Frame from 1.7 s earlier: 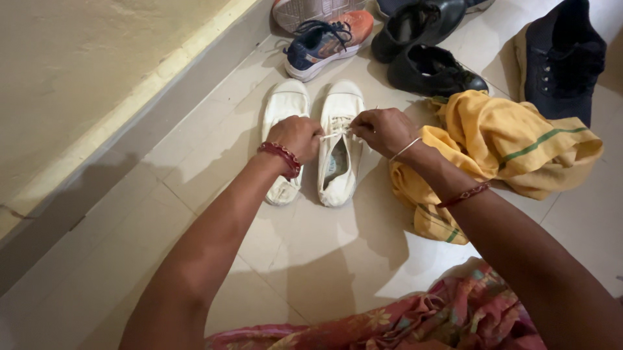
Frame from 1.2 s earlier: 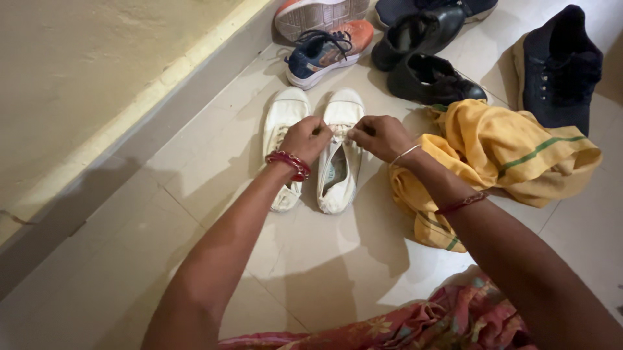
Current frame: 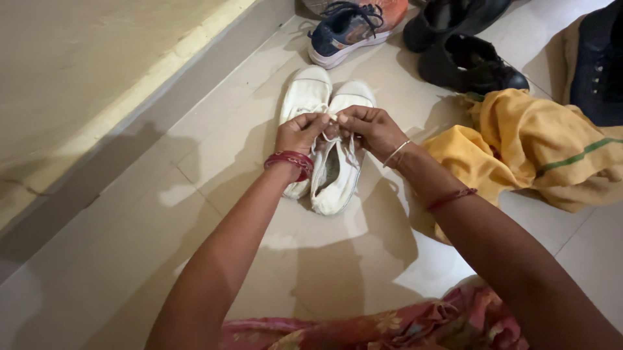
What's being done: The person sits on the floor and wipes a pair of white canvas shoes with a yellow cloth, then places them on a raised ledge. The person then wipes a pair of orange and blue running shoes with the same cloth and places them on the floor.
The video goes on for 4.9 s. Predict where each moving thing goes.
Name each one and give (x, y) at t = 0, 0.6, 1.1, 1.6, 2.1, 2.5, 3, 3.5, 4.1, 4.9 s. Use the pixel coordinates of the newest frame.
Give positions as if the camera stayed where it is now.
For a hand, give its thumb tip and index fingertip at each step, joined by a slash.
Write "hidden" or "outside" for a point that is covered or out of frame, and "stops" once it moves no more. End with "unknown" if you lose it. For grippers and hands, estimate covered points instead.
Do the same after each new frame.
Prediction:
white canvas shoe: (341, 150) (335, 153) (333, 154) (335, 157) (333, 161) (333, 158) (335, 153) (336, 152) stops
left hand: (328, 117)/(330, 121) (334, 132)/(332, 130) (329, 128)/(321, 131) (328, 133)/(321, 134) (327, 150)/(329, 140) (329, 142)/(322, 139) (330, 154)/(321, 150) (331, 159)/(324, 155) (332, 156)/(324, 157) (316, 179)/(294, 156)
right hand: (343, 118)/(336, 124) (334, 135)/(322, 129) (331, 127)/(331, 131) (338, 139)/(335, 136) (338, 142)/(330, 144) (338, 135)/(331, 143) (344, 112)/(345, 116) (341, 116)/(343, 120) (330, 125)/(337, 133) (390, 154)/(392, 108)

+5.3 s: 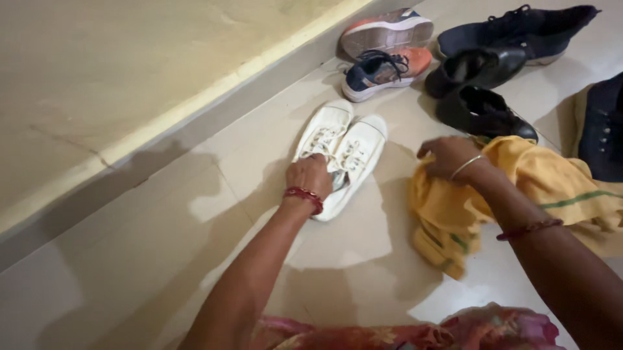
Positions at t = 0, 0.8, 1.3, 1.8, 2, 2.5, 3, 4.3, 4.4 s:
white canvas shoe: (352, 165) (330, 179) (330, 181) (333, 174) (338, 169) (335, 168) (332, 121) outside outside
white canvas shoe: (322, 142) (298, 155) (289, 155) (302, 145) (306, 143) (307, 142) (284, 106) hidden hidden
yellow cloth with green stripe: (501, 199) (454, 203) (447, 208) (434, 194) (445, 196) (463, 210) (425, 132) stops
left hand: (325, 172)/(318, 167) (301, 179)/(296, 171) (308, 175)/(301, 156) (314, 171)/(301, 157) (314, 170)/(298, 161) (310, 165)/(301, 153) (293, 127)/(282, 123) unknown
right hand: (426, 170)/(420, 154) (359, 170)/(343, 153) (331, 136)/(317, 114) (352, 141)/(338, 122) (384, 128)/(373, 105) (376, 164)/(359, 143) (375, 119)/(383, 96) outside outside

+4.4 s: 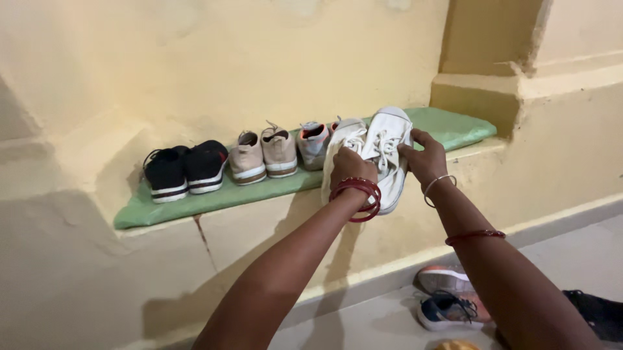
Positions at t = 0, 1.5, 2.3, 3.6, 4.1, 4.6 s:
white canvas shoe: (386, 158) (408, 143) (399, 127) (407, 124) stops
white canvas shoe: (345, 149) (376, 145) (366, 124) (378, 127) (386, 133) (383, 130)
grey sneaker with orange trim: (335, 127) (335, 127) (335, 127) (335, 127) (351, 136) (349, 134)
left hand: (363, 162)/(352, 160) (392, 183)/(386, 164) (400, 153)/(389, 134) (412, 149)/(398, 130) (365, 161)/(355, 131) (360, 160)/(352, 128)
right hand: (400, 145)/(409, 132) (405, 168)/(413, 155) (406, 138)/(413, 132) (419, 138)/(427, 133) (401, 155)/(423, 138) (392, 153)/(409, 134)

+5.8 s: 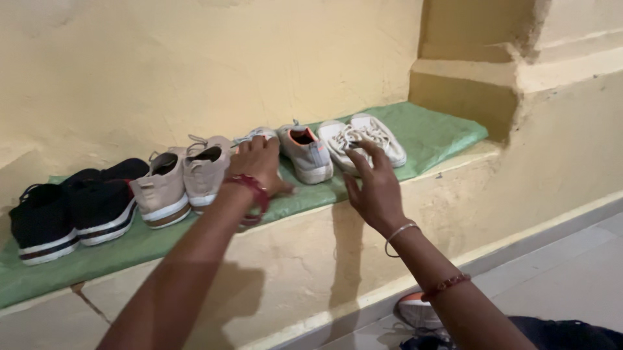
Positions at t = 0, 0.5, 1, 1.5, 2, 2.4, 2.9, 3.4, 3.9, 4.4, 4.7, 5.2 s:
white canvas shoe: (342, 145) (342, 145) (335, 143) (341, 139) (338, 138) (351, 159) (351, 159) (351, 159) (351, 159) (351, 159) (351, 159) hidden
grey sneaker with orange trim: (256, 153) (264, 156) (259, 154) (266, 158) (266, 158) (265, 158) (254, 168) (259, 181) (259, 181) (259, 181) (259, 181) hidden
grey sneaker with orange trim: (306, 153) (304, 151) (304, 152) (303, 149) (303, 149) (302, 155) (301, 170) (301, 170) (301, 170) (301, 170) (301, 170) hidden
left hand: (293, 193)/(277, 143) (286, 182)/(283, 157) (299, 157)/(299, 132) (367, 173)/(364, 152) (355, 173)/(358, 152) (277, 181)/(283, 159) (211, 222)/(228, 202) (197, 267)/(208, 244) (211, 305)/(233, 285) (266, 339)/(283, 318) (320, 340)/(338, 326) outside/(386, 345)
right hand: (347, 177)/(352, 152) (305, 180)/(320, 143) (335, 155)/(352, 128) (373, 168)/(393, 142) (366, 166)/(385, 134) (307, 195)/(296, 160) (259, 213)/(258, 178) (243, 258)/(238, 227) (315, 290)/(310, 257) (351, 316)/(344, 286) (390, 343)/(381, 318) outside

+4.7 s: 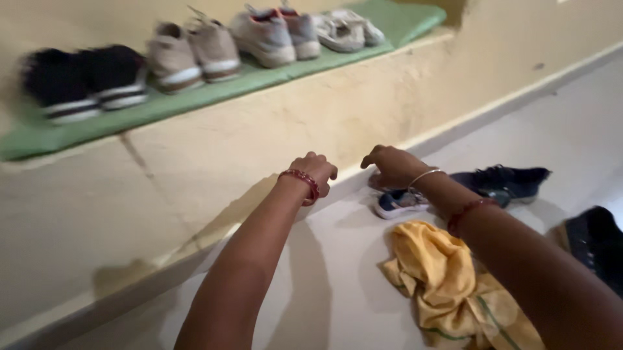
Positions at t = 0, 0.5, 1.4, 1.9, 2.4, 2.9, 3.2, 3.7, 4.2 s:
yellow cloth with green stripe: (453, 287) (453, 287) (452, 284) (459, 300) (450, 301) stops
orange and blue running shoe: (402, 203) (402, 203) (402, 203) (402, 203) (402, 203) (413, 195) (410, 198) (392, 206) (338, 224)
black leather shoe: hidden (470, 202) (470, 202) (470, 202) (471, 204) (474, 202) (464, 206) (419, 209) (364, 225)
left hand: (319, 187)/(332, 179) (353, 207)/(364, 203) (398, 225)/(405, 219) (418, 269)/(421, 242) (417, 233)/(409, 227) (395, 208)/(397, 191) (393, 211)/(397, 195) (385, 223)/(381, 204) (339, 249)/(331, 236)
right hand: (374, 182)/(365, 169) (405, 242)/(401, 222) (416, 223)/(413, 217) (431, 248)/(430, 232) (459, 221)/(457, 214) (445, 214)/(451, 204) (437, 218)/(442, 210) (412, 239)/(408, 220) (370, 254)/(360, 243)

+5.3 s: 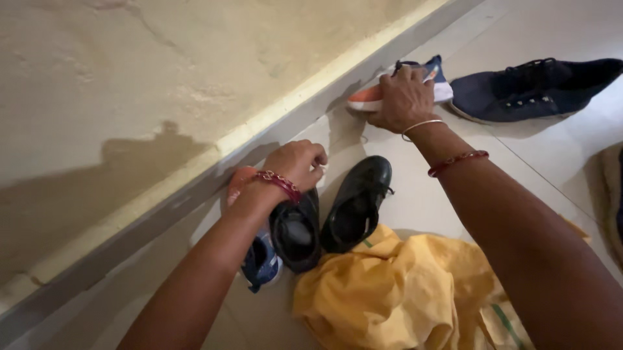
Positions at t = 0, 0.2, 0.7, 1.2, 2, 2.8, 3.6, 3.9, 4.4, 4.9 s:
yellow cloth with green stripe: (409, 297) (409, 297) (409, 297) (471, 333) outside stops
orange and blue running shoe: (255, 238) (255, 238) (255, 238) (255, 238) (256, 243) (252, 241) (252, 241) (252, 241) (251, 249) (305, 250)
orange and blue running shoe: (401, 91) (399, 117) (393, 179) (393, 179) (393, 179) (393, 179) (393, 179) (393, 179) (391, 170) (363, 266)
black leather shoe: (296, 228) (296, 228) (296, 228) (296, 228) (296, 228) (337, 242) (371, 287) (417, 259) (510, 201) (510, 201)
black leather shoe: (356, 203) (356, 203) (356, 203) (356, 203) (359, 283) (396, 259) (430, 325) (485, 299) (571, 257) (571, 257)
left hand: (321, 170)/(320, 162) (323, 174)/(322, 167) (312, 227)/(315, 219) (294, 245)/(298, 233) (240, 254)/(238, 228) (327, 243)/(326, 221) (329, 250)/(331, 232) (318, 244)/(325, 231) (259, 285)/(243, 238) (330, 275)/(310, 232)
right hand: (359, 120)/(386, 85) (350, 130)/(373, 108) (353, 221)/(355, 202) (387, 340)/(376, 327) (374, 252)/(382, 214) (412, 246)/(401, 224) (384, 343)/(358, 293) (433, 324)/(406, 294) (419, 183)/(420, 159) (369, 274)/(376, 259)

